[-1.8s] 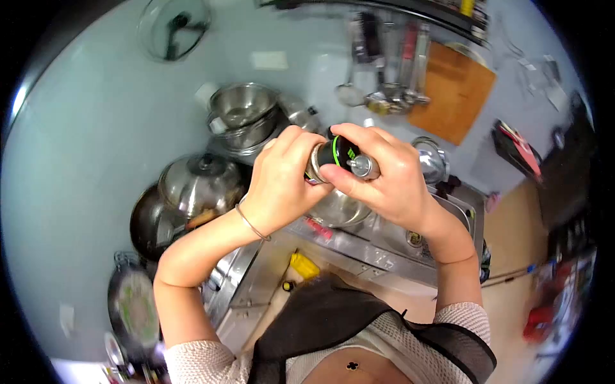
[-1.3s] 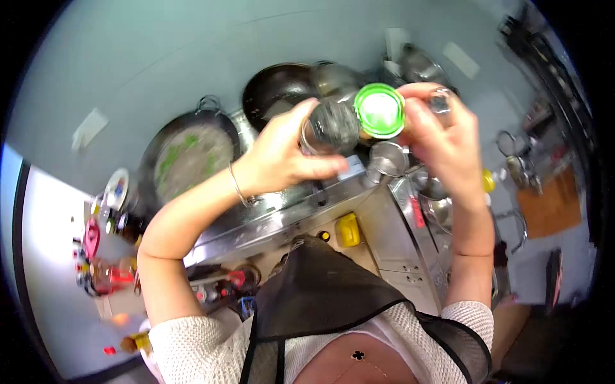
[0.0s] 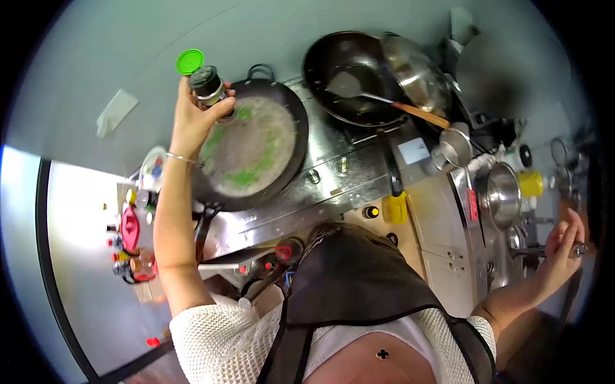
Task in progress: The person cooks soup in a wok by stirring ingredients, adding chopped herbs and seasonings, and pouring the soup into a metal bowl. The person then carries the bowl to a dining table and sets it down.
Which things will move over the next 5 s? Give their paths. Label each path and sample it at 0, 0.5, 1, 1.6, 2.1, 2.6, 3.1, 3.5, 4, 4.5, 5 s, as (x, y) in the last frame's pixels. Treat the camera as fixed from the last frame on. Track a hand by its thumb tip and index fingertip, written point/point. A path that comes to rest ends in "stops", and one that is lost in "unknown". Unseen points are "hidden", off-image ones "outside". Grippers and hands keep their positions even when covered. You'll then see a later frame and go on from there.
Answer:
spice shaker with green flip cap: (209, 90) (357, 9) (219, 140) (281, 56) hidden hidden hidden hidden hidden hidden hidden
steel soup ladle: (541, 252) (549, 293) (537, 269) (543, 294) (546, 336) (527, 345) (536, 337) (552, 323) (563, 126) (337, 119) (298, 115)
black-lidded jar of yellow seasoning: hidden hidden hidden hidden hidden hidden hidden hidden (484, 89) (263, 153) (242, 148)
small seasoning spoon: hidden hidden hidden hidden hidden hidden hidden hidden (508, 107) (245, 160) (240, 143)
left hand: (230, 97)/(213, 74) (394, 27)/outside (213, 144)/(215, 126) (311, 51)/(278, 30) unknown
right hand: (572, 222)/(570, 209) (567, 280)/(567, 275) (563, 248)/(561, 242) (559, 276)/(558, 271) (556, 325)/(555, 325) (540, 340)/(539, 340) (548, 330)/(544, 332) (560, 313)/(557, 317) (551, 132)/(551, 100) (266, 144)/(267, 138) (251, 125)/(253, 126)

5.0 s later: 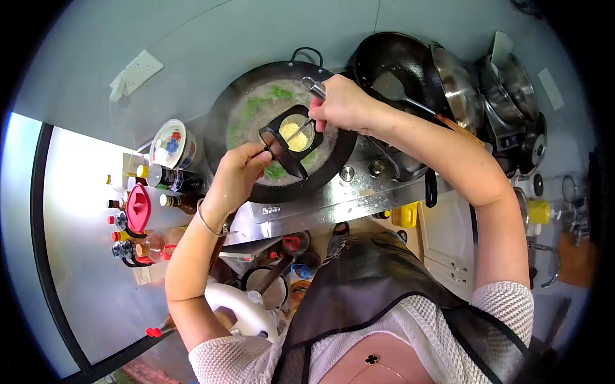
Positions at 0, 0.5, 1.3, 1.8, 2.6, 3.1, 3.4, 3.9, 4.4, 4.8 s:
steel soup ladle: (370, 113) (376, 81) (343, 104) (346, 105) hidden (565, 300) (560, 296) (552, 291) hidden hidden
black-lidded jar of yellow seasoning: (293, 135) (240, 146) (258, 138) (261, 137) (464, 86) hidden hidden hidden hidden hidden
small seasoning spoon: (299, 131) (296, 87) (270, 126) (278, 117) hidden hidden hidden hidden hidden hidden
left hand: (268, 153)/(267, 167) (223, 165)/(226, 176) (236, 160)/(236, 173) (240, 157)/(243, 171) (476, 86)/(460, 101) unknown
right hand: (316, 112)/(318, 115) (314, 73)/(316, 73) (286, 105)/(293, 106) (290, 94)/(296, 95) unknown

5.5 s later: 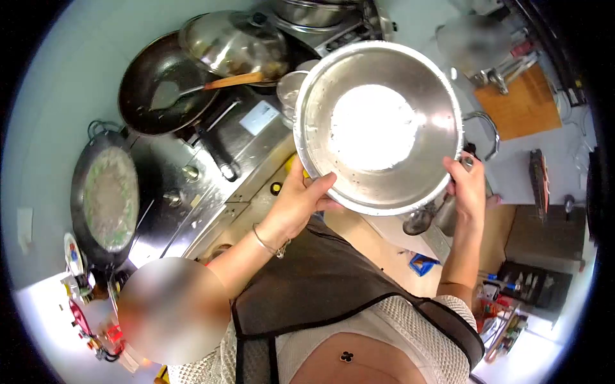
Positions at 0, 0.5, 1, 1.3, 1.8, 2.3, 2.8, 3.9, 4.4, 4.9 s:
steel soup ladle: (442, 197) (162, 92) (116, 157) (123, 178) (99, 169) (120, 184) (125, 142) (71, 181) (107, 171) (112, 135)
large steel bowl: (378, 128) (133, 340) outside outside (84, 350) (56, 312) (45, 292) (60, 224) (40, 230) (45, 215)
left hand: (334, 174)/(319, 149) outside outside outside outside (92, 353)/(83, 361) (69, 322)/(60, 328) (66, 251)/(63, 243) (58, 253)/(45, 243) (51, 252)/(45, 250)
right hand: (448, 158)/(446, 160) (20, 249)/(22, 184) (96, 199)/(99, 188) (92, 212)/(92, 206) (91, 188)/(87, 188) (103, 205)/(95, 206) (94, 150)/(100, 148) (59, 218)/(49, 220) (92, 217)/(76, 217) (93, 169)/(95, 160)

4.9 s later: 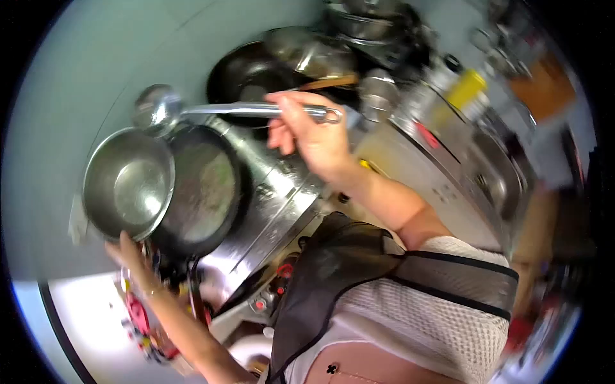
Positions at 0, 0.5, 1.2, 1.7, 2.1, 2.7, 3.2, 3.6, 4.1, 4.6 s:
steel soup ladle: (235, 109) (497, 127) (463, 149) (453, 129) stops
large steel bowl: (130, 184) (449, 121) (452, 121) (449, 116) stops
dark maroon cloth: hidden (518, 151) (518, 151) (514, 149) (520, 155) (508, 157) (500, 159) (509, 163) (512, 169) (486, 189)
left hand: (125, 230)/(116, 229) (417, 142)/(403, 123) (435, 129)/(426, 120) (428, 138)/(421, 137) (507, 141)/(507, 132) (505, 158)/(503, 151) (503, 149)/(501, 149) (505, 140)/(492, 137) (520, 163)/(514, 167) (490, 184)/(484, 183)
right hand: (283, 100)/(269, 100) (550, 170)/(541, 156) (490, 162)/(489, 157) (520, 156)/(523, 151) (525, 156)/(524, 156) (519, 156)/(517, 154) (505, 160)/(501, 158) (514, 161)/(508, 156) (515, 161)/(513, 165) (486, 191)/(487, 190)

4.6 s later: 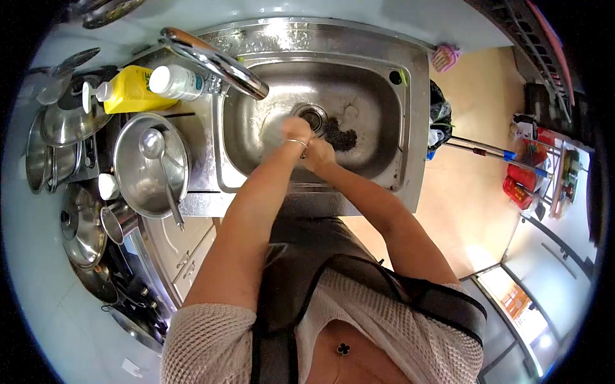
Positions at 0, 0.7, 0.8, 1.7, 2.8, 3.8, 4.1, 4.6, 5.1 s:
black wok with wooden handle: (137, 329) (137, 329) (137, 329) (137, 329) (139, 331) (140, 353) (155, 325) (161, 310) (162, 306)
dark maroon cloth: (307, 142) (292, 191) (258, 236) (95, 323) (105, 320) (87, 342) (154, 351) (180, 347) (184, 339)
left hand: (312, 129)/(301, 133) (234, 219)/(255, 216) (223, 268)/(236, 261) (196, 379)/(192, 382) (191, 367)/(189, 369) (140, 375)/(136, 375) (127, 333)/(124, 333) (120, 311)/(117, 312) (117, 305)/(113, 304)
right hand: (302, 156)/(306, 148) (319, 164)/(324, 145) (295, 186)/(296, 167) (90, 318)/(82, 310) (101, 308)/(102, 302) (65, 337)/(67, 328) (124, 336)/(135, 316) (176, 318)/(187, 307) (192, 305)/(199, 296)

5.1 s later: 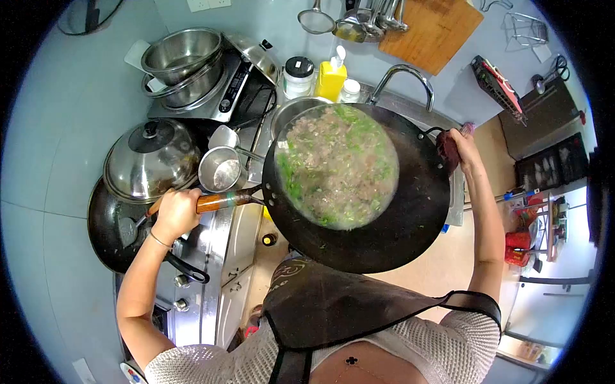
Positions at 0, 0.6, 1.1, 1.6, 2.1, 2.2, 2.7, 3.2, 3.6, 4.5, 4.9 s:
black wok with wooden handle: (357, 187) (357, 192) (360, 192) (366, 162) (363, 144) (364, 148) (223, 233) (143, 317) (152, 310) (118, 341) (118, 341)
dark maroon cloth: (447, 150) (455, 150) (456, 142) (449, 99) (440, 71) (445, 69) outside (83, 234) (112, 244) (350, 231) (312, 213)
left hand: (196, 209)/(194, 202) (198, 207)/(199, 199) (195, 207)/(198, 196) (207, 206)/(209, 201) (213, 213)/(221, 202) (209, 213)/(212, 205) (117, 369)/(110, 363) outside outside (210, 337)/(211, 335) (236, 239)/(234, 232)
right hand: (449, 131)/(445, 137) (457, 133)/(453, 136) (457, 124)/(454, 126) (442, 84)/(439, 93) (429, 72)/(430, 75) (432, 61)/(432, 71) outside (70, 237)/(76, 235) (101, 247)/(106, 240) (353, 231)/(359, 205) (314, 217)/(322, 199)

